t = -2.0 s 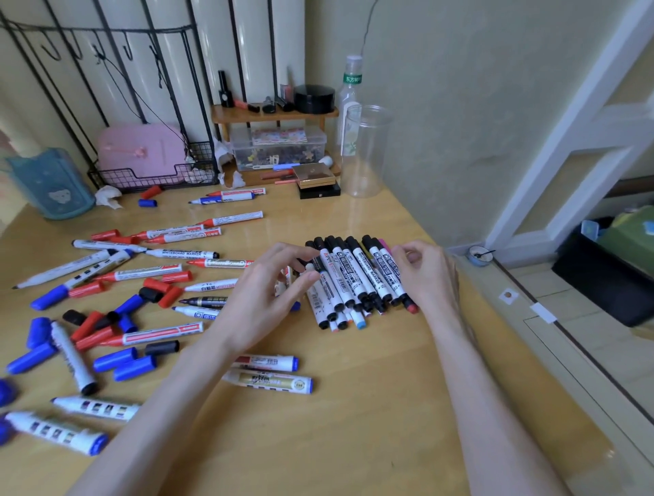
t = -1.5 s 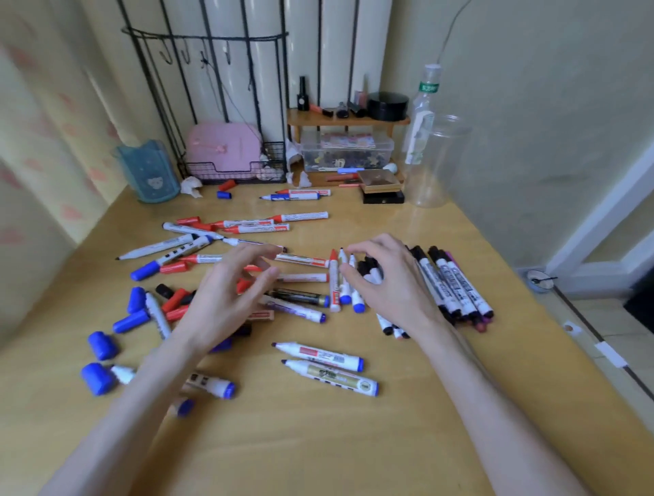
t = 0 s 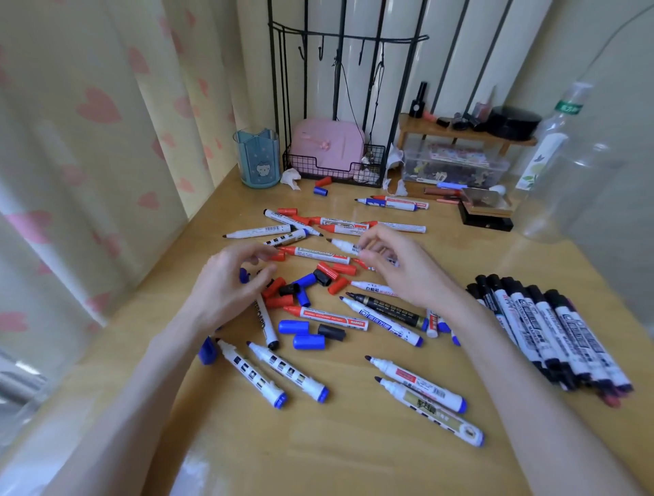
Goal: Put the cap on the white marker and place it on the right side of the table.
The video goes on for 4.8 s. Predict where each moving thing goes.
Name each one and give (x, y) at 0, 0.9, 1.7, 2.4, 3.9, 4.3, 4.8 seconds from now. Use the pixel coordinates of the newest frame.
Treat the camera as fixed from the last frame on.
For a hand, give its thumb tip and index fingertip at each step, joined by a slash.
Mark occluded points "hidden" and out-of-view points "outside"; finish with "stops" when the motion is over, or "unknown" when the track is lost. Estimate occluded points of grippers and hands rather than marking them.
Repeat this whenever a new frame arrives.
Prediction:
white whiteboard marker with bold black print: (353, 250) (377, 292) (373, 298) (374, 297) (384, 283) (381, 288) (389, 285)
black marker cap: (322, 277) (319, 291) (326, 295) (331, 291) (318, 293) (333, 302) (333, 302)
matte black marker cap: (288, 289) (288, 289) (288, 289) (288, 289) (288, 289) (325, 281) (325, 281)
left hand: (272, 266)/(277, 255) (332, 304)/(329, 284) (339, 304)/(344, 282) (336, 298)/(342, 292) (321, 298)/(327, 286) (325, 270)/(318, 262) (326, 273)/(316, 270)
right hand: (361, 251)/(359, 251) (381, 296)/(375, 288) (370, 300)/(369, 291) (370, 303)/(370, 285) (395, 291)/(392, 275) (389, 293)/(386, 277) (394, 292)/(395, 274)

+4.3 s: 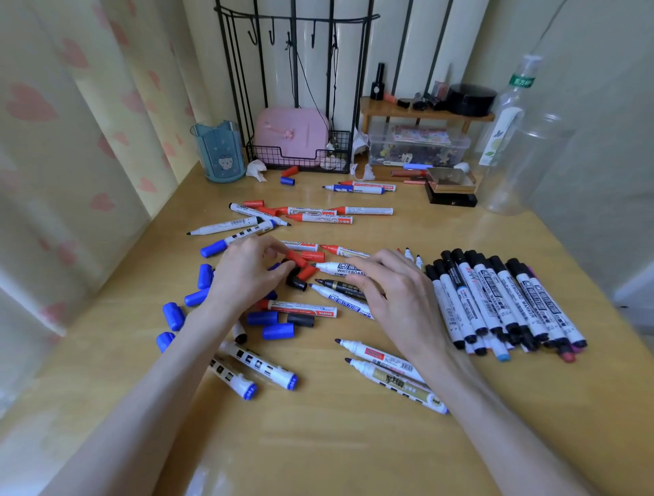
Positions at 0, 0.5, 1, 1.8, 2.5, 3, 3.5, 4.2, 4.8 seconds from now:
white whiteboard marker with bold black print: (345, 270) (355, 266) (358, 265) (349, 264) (343, 275) (343, 275) (387, 248) (471, 247) (475, 250)
matte black marker cap: (290, 268) (291, 269) (298, 270) (297, 262) (309, 274) (311, 273) (354, 247) (438, 247) (436, 251)
left hand: (292, 258)/(285, 250) (294, 261)/(284, 259) (303, 269)/(286, 261) (297, 270)/(293, 259) (307, 278)/(316, 274) (309, 277)/(319, 270) (330, 274)/(336, 251) (400, 255)/(409, 242) (336, 253)/(347, 237)
right hand: (354, 274)/(350, 259) (359, 273)/(359, 256) (360, 273)/(360, 256) (365, 270)/(352, 254) (356, 280)/(343, 260) (354, 280)/(344, 263) (382, 254)/(375, 236) (459, 236)/(444, 237) (426, 225)/(421, 229)

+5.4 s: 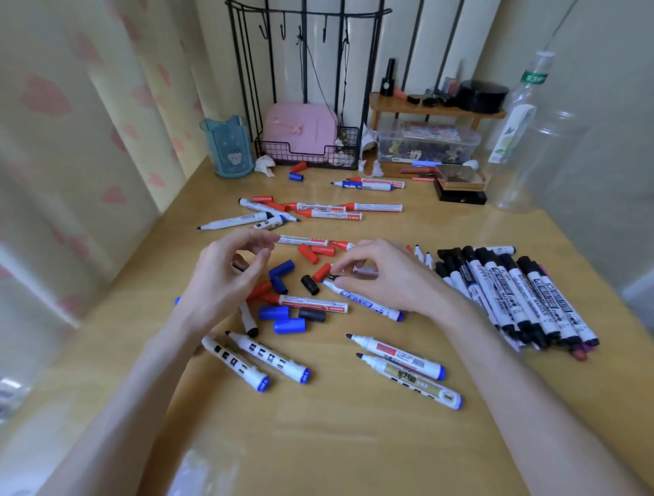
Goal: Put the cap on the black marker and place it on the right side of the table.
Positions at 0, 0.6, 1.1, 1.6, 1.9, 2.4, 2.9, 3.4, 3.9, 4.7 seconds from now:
slim white marker with outlined lettering: (246, 315) (246, 315) (246, 315) (246, 315) (235, 298) (230, 281) (267, 255) (276, 261) (291, 272) (302, 270)
black marker cap: (310, 284) (310, 284) (310, 284) (310, 284) (310, 284) (310, 284) (306, 278) (346, 250) (331, 269) (344, 269)
thick blue marker with gold label: (411, 380) (411, 380) (401, 370) (373, 338) stops
thick blue marker with red label: (398, 356) (398, 356) (388, 347) (381, 328) (375, 325) (361, 318) stops
left hand: (264, 252)/(278, 241) (250, 245)/(263, 238) (215, 233)/(227, 224) (253, 284)/(203, 306) (260, 292)/(218, 307) (243, 287)/(230, 296) (258, 269)/(261, 266) (266, 269)/(273, 275) (282, 276)/(291, 279) (303, 269)/(305, 266)
right hand: (334, 279)/(331, 273) (365, 379)/(372, 340) (401, 381)/(392, 332) (343, 323)/(352, 298) (290, 312)/(294, 294) (311, 283)/(313, 275) (298, 278)/(307, 270) (345, 256)/(349, 250) (336, 278)/(336, 268) (342, 273)/(332, 263)

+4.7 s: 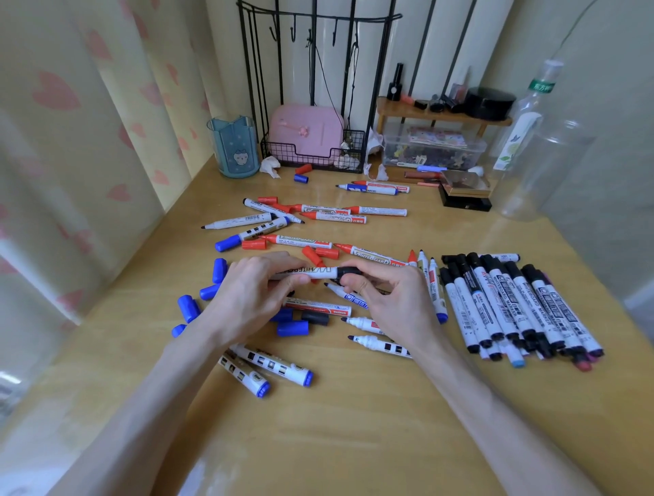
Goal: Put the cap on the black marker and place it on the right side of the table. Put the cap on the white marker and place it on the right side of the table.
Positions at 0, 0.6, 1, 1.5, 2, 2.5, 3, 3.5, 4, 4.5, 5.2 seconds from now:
slim white marker with outlined lettering: (309, 273) (333, 259) (341, 264) (340, 276) (339, 267) (371, 261) (389, 262) (462, 239) (515, 271) (513, 273) (512, 281)
black marker cap: (349, 273) (362, 243) (308, 245) (315, 276) (312, 263) (343, 253) (358, 255) (442, 218) (498, 249) stops
left hand: (308, 272)/(310, 269) (322, 269)/(327, 267) (310, 257)/(314, 227) (317, 277)/(318, 277) (311, 264)/(317, 257) (263, 260)/(265, 247) (268, 267)/(279, 255) (308, 257)/(315, 243) (344, 259)/(357, 246) (340, 258)/(352, 246) (324, 257)/(337, 244)
right hand: (347, 277)/(337, 266) (340, 266)/(338, 258) (326, 259)/(325, 262) (342, 279)/(346, 278) (346, 270)/(349, 272) (377, 267)/(367, 251) (388, 268)/(384, 255) (461, 240)/(465, 236) (504, 272)/(513, 273) (497, 268)/(513, 261) (478, 252)/(487, 242)

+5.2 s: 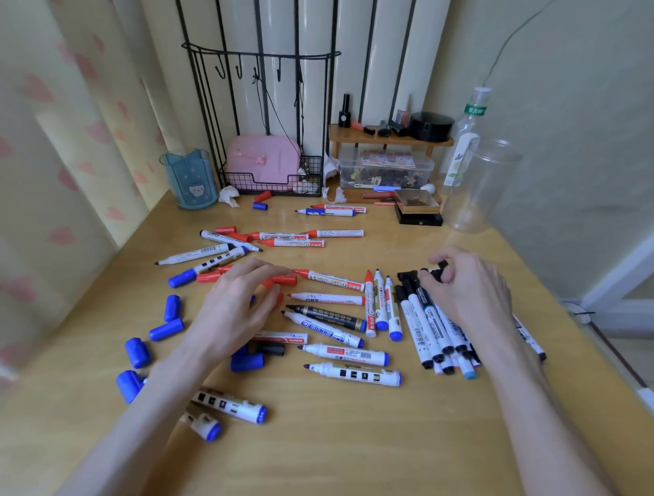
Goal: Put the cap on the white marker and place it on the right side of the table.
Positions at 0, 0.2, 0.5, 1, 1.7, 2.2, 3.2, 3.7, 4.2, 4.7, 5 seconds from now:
white marker with fine print: (193, 255) (193, 255) (193, 255) (193, 255) (193, 255) (178, 239) (321, 284) (318, 298) stops
glossy black marker cap: (235, 293) (235, 293) (235, 293) (235, 293) (235, 293) (235, 293) (255, 296) (267, 297) (265, 289) (265, 283) (277, 294)
left hand: (277, 285)/(289, 271) (265, 289)/(276, 274) (218, 278)/(229, 262) (185, 272)/(199, 255) (162, 277)/(173, 261) (129, 277)/(138, 258) (238, 281)/(235, 276) (278, 307)/(272, 296) (268, 294)/(275, 284) (262, 290)/(261, 285) (271, 300)/(273, 296)
right hand: (424, 268)/(433, 258) (370, 279)/(375, 268) (331, 290)/(333, 275) (357, 248)/(344, 250) (211, 243)/(213, 229) (186, 239)/(187, 235) (323, 290)/(321, 279) (334, 301)/(322, 289) (340, 297)/(331, 284) stops

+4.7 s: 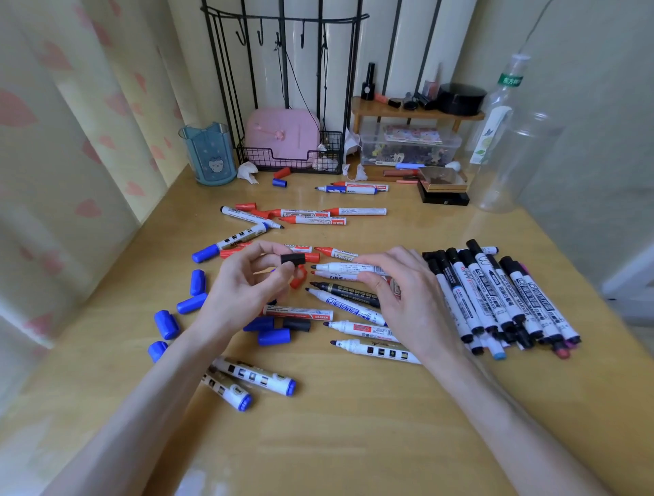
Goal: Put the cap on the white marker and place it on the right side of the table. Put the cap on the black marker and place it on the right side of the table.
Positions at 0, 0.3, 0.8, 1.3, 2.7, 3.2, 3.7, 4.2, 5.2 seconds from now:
glossy black marker cap: (293, 259) (305, 270) (308, 280) (302, 278) hidden hidden hidden hidden (288, 290)
dark grey-black marker cap: (296, 323) (296, 323) (296, 323) (296, 323) (297, 291) (298, 282) (307, 278) (301, 275) (212, 251)
left hand: (290, 266)/(289, 261) (299, 276)/(301, 272) (307, 285)/(314, 284) (301, 278)/(304, 281) (309, 300)/(302, 289) (313, 292)/(309, 280) (308, 283)/(313, 272) (300, 279)/(305, 282) (211, 257)/(220, 249)
right hand: (365, 274)/(358, 259) (365, 275)/(357, 260) (365, 285)/(346, 265) (364, 284)/(344, 264) (374, 280)/(356, 260) (368, 281)/(348, 263) (362, 282)/(348, 263) (364, 279)/(352, 263) (369, 275)/(363, 262)

